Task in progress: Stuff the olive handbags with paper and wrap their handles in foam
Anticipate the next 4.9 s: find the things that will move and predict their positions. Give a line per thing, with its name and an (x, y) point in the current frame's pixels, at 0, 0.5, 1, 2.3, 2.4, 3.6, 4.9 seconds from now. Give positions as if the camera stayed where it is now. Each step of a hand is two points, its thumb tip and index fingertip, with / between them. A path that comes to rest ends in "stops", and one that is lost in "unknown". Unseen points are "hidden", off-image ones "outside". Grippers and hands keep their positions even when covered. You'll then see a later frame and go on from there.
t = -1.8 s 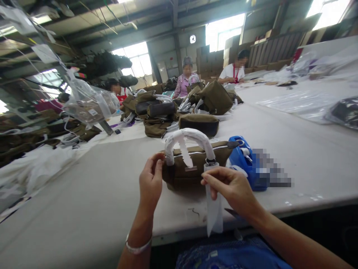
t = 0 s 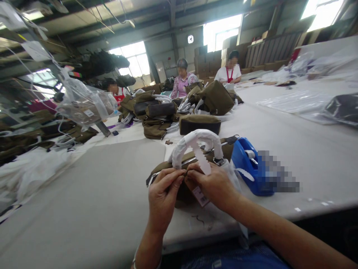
olive handbag with wrapped handles: (193, 170) (194, 169) (192, 171) (192, 168) (194, 175) (202, 187) (202, 186)
brown hang tag with barcode label: (200, 195) (199, 187) (200, 187) (202, 180) (174, 162) stops
left hand: (182, 177)/(186, 172) (186, 178)/(189, 175) (184, 177)/(186, 177) (178, 180)/(179, 175) (155, 190)/(151, 186) (201, 177)/(198, 161) (220, 159)/(214, 148)

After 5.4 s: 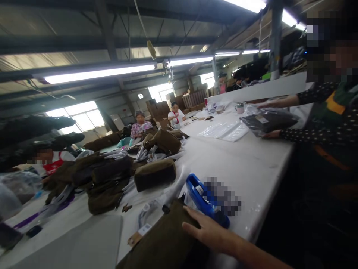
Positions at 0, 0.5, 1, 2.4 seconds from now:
olive handbag with wrapped handles: (165, 243) (163, 171) (195, 144) (195, 144)
right hand: (182, 225)/(184, 207) (202, 155)/(199, 143) (230, 171)/(226, 166) (213, 176)/(215, 173)

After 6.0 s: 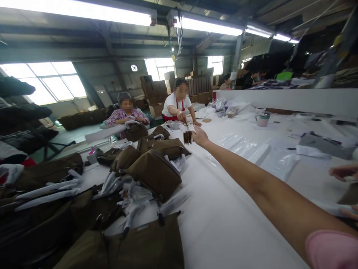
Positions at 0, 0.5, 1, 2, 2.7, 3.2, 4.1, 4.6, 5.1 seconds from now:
bunch of brown hang tags with black strings: (187, 137) (188, 144) (196, 192) hidden hidden hidden hidden hidden hidden
right hand: (190, 131)/(191, 127) (185, 131)/(186, 132) (185, 169)/(186, 172) unknown

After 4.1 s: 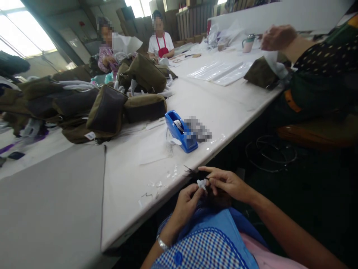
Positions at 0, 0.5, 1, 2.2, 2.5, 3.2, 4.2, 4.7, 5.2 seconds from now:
bunch of brown hang tags with black strings: (215, 194) (202, 200) (193, 206) (193, 194) (189, 196) (186, 196) (193, 206) (192, 206) (192, 209)
white serrated plastic strip: (201, 185) (192, 178) (185, 185) (190, 185) (186, 180) (184, 184) (185, 193) (183, 191) (181, 193)
left hand: (203, 187)/(205, 196) (189, 187)/(192, 188) (182, 186)/(184, 181) (188, 184)/(191, 191) (184, 185)/(187, 188) (184, 188)/(184, 188) (186, 202)/(188, 202) (186, 204)/(187, 203) (182, 202)/(186, 204)
right hand: (209, 179)/(208, 189) (193, 184)/(190, 186) (190, 187)/(186, 188) (190, 182)/(186, 181) (191, 187)/(184, 186) (188, 188)/(184, 185) (184, 184)/(182, 184) (183, 182)/(180, 181) (181, 182)/(177, 183)

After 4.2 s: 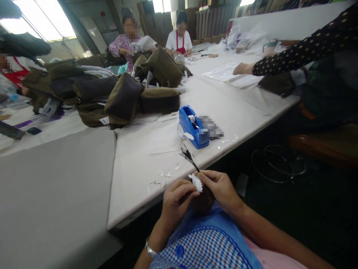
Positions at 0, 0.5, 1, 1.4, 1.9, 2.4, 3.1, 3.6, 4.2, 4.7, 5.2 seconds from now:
bunch of brown hang tags with black strings: (204, 196) (204, 196) (203, 199) (209, 194) (206, 192) (202, 189) (206, 190) (205, 189) (205, 189) (205, 201) (198, 192)
white serrated plastic strip: (197, 182) (195, 181) (194, 182) (186, 175) (192, 175) (191, 172) (194, 167) (198, 163) (197, 164) (205, 170) (195, 170)
left hand: (198, 191)/(199, 191) (198, 193)/(199, 193) (195, 190)/(198, 193) (188, 177)/(189, 169) (195, 177)/(197, 172) (197, 172)/(195, 168) (196, 174)/(201, 178) (199, 168)/(196, 166) (196, 171)/(193, 169) (202, 183)/(202, 180) (185, 169)/(187, 171)
right hand: (197, 174)/(193, 175) (196, 172)/(192, 171) (194, 172)/(189, 173) (200, 170)/(197, 174) (197, 175)/(195, 175) (199, 178)/(195, 174) (200, 173)/(199, 174) (203, 167)/(201, 170) (203, 169)/(202, 170) (209, 166)/(205, 170) (199, 181)/(194, 179)

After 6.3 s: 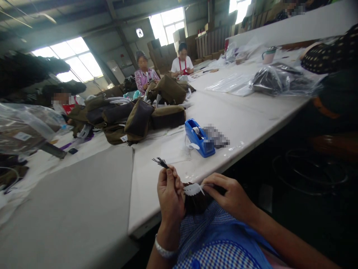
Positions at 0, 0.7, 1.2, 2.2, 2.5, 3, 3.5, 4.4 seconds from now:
bunch of brown hang tags with black strings: (194, 200) (200, 201) (213, 207) (208, 167) (212, 167) (226, 138) (241, 133) (238, 129)
white serrated plastic strip: (194, 190) (200, 188) (206, 181) (196, 174) (206, 164) (214, 128) (220, 101) hidden
left hand: (175, 169)/(176, 169) (202, 185)/(203, 190) (203, 192)/(203, 195) (196, 167)/(192, 177) (208, 155)/(203, 165) (223, 128)/(222, 136) (231, 109)/(230, 116) (227, 106)/(229, 113)
right hand: (204, 187)/(200, 188) (202, 178)/(202, 181) (210, 164)/(212, 167) (209, 182)/(210, 156) (213, 172)/(206, 156) (222, 141)/(214, 130) (233, 121)/(229, 109) (228, 118)/(226, 111)

